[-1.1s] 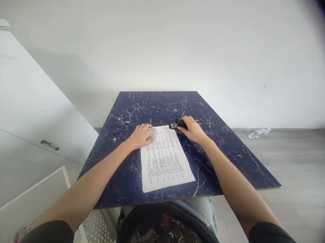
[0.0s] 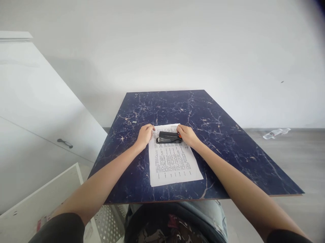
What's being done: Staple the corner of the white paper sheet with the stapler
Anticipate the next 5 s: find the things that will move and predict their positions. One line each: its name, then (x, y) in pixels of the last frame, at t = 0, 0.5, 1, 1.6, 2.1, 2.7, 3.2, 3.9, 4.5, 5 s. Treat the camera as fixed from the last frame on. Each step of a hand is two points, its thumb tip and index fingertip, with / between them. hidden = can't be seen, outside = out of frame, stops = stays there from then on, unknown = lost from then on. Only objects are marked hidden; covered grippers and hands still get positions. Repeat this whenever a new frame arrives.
black stapler with orange end: (169, 138) (169, 138) (168, 137) (173, 129) (168, 133) (171, 132) (168, 138) (164, 138) (168, 139) (168, 139)
left hand: (152, 128)/(154, 131) (151, 129)/(155, 134) (152, 129)/(154, 135) (152, 122)/(158, 124) (152, 123)/(159, 125) (144, 121)/(141, 128) (147, 122)/(146, 124) (166, 139)/(164, 119) (130, 124)/(138, 118) (135, 123)/(138, 122)
right hand: (179, 127)/(181, 134) (177, 128)/(181, 134) (170, 140)/(171, 136) (177, 131)/(175, 127) (174, 139)/(165, 139) (172, 136)/(173, 130) (169, 142)/(169, 137) (169, 139)/(163, 136) (201, 117)/(202, 115) (202, 120)/(203, 120)

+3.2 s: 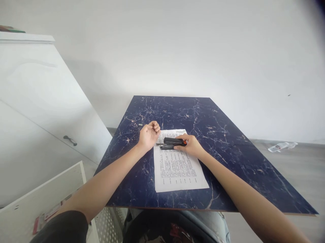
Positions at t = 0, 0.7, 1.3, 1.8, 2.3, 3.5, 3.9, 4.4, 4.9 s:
black stapler with orange end: (173, 143) (171, 143) (173, 144) (173, 144) (173, 144) (176, 137) stops
small silver staple strip: (141, 125) (141, 125) hidden hidden (159, 129) hidden hidden hidden hidden
left hand: (155, 126)/(154, 127) (174, 144)/(173, 124) (137, 126)/(144, 121) (142, 125)/(144, 125) (160, 129)/(159, 129) (166, 140)/(167, 138) stops
right hand: (175, 147)/(175, 142) (176, 144)/(170, 140) (208, 124)/(209, 123) (208, 127)/(209, 128) (205, 124)/(204, 120) (178, 140)/(175, 133) stops

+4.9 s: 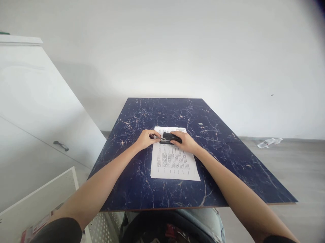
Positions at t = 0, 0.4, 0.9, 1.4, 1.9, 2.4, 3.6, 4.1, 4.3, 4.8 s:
black stapler with orange end: (171, 138) (171, 138) (171, 138) (171, 138) (172, 139) (172, 138) (172, 138) (195, 139) (200, 140) (215, 143)
white printed paper sheet: (173, 154) (173, 154) (173, 154) (173, 154) (173, 154) (173, 154) (174, 154) (198, 154) (203, 155) (219, 158)
left hand: (160, 140)/(161, 139) (160, 140)/(161, 140) (160, 141)/(161, 140) (160, 141)/(162, 140) (156, 139)/(157, 136) (162, 140)/(163, 137) (155, 133)/(154, 137) stops
right hand: (172, 141)/(168, 134) (172, 141)/(169, 134) (172, 141)/(169, 134) (172, 141)/(169, 134) (180, 144)/(178, 136) (180, 145)/(177, 134) (175, 143)/(173, 139) (200, 144)/(198, 140) unknown

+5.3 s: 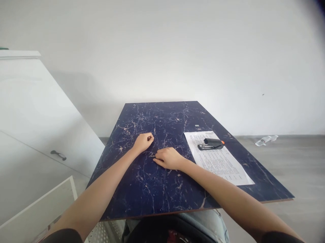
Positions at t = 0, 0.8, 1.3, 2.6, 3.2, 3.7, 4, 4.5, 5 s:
black stapler with orange end: (211, 144) (211, 144) (210, 144) (162, 142) (153, 147) (144, 149) stops
white printed paper sheet: (216, 159) (216, 159) (216, 159) (163, 157) (150, 162) (144, 166) stops
small silver staple strip: (197, 126) (197, 126) (197, 126) (197, 126) (197, 126) (197, 126) (189, 124) (176, 121) (134, 126)
left hand: (153, 138)/(152, 141) (153, 138)/(152, 141) (153, 138)/(153, 141) (149, 133)/(149, 136) (140, 128)/(141, 130) (135, 126)/(135, 129) (135, 126)/(136, 130) (136, 127)/(137, 130) (127, 126)/(129, 129)
right hand: (154, 161)/(161, 162) (166, 152)/(172, 155) (214, 146)/(207, 133) (165, 148)/(164, 140) (159, 153)/(156, 142) (196, 125)/(194, 121) (197, 126)/(193, 124) (179, 125)/(176, 122) (141, 129)/(135, 127)

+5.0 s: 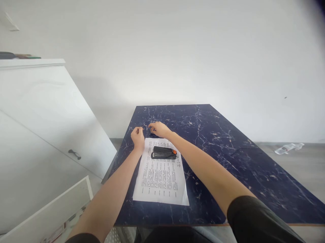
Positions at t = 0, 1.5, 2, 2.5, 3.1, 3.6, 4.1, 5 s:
black stapler with orange end: (164, 153) (164, 153) (158, 152) (195, 137) (191, 140) (189, 141) stops
white printed paper sheet: (162, 171) (162, 171) (163, 171) (165, 172) (165, 172) (169, 174) stops
small silver staple strip: (149, 128) hidden hidden (155, 133) stops
left hand: (141, 128)/(144, 131) (155, 131)/(156, 135) (163, 134)/(164, 138) (170, 145)/(173, 142) (171, 146)/(174, 141) (169, 142)/(173, 139) stops
right hand: (154, 132)/(149, 130) (162, 166)/(160, 157) (161, 156)/(158, 149) (196, 137)/(191, 131) (193, 141)/(188, 136) (190, 143)/(185, 137) (189, 143)/(184, 138) (184, 144)/(181, 140)

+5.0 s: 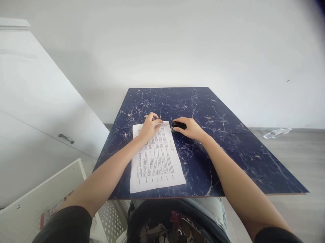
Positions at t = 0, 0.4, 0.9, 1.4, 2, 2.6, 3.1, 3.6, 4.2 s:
black stapler with orange end: (179, 126) (177, 126) (176, 126) (175, 127) (175, 127) (174, 129) (172, 129) (179, 126) (186, 124)
right hand: (175, 127)/(172, 123) (175, 123)/(171, 124) (174, 124)/(171, 126) (174, 123)/(173, 127) (174, 124)/(173, 128) (174, 125)/(172, 129) (172, 126)/(172, 130) (177, 127)/(173, 123) (187, 125)/(183, 119)

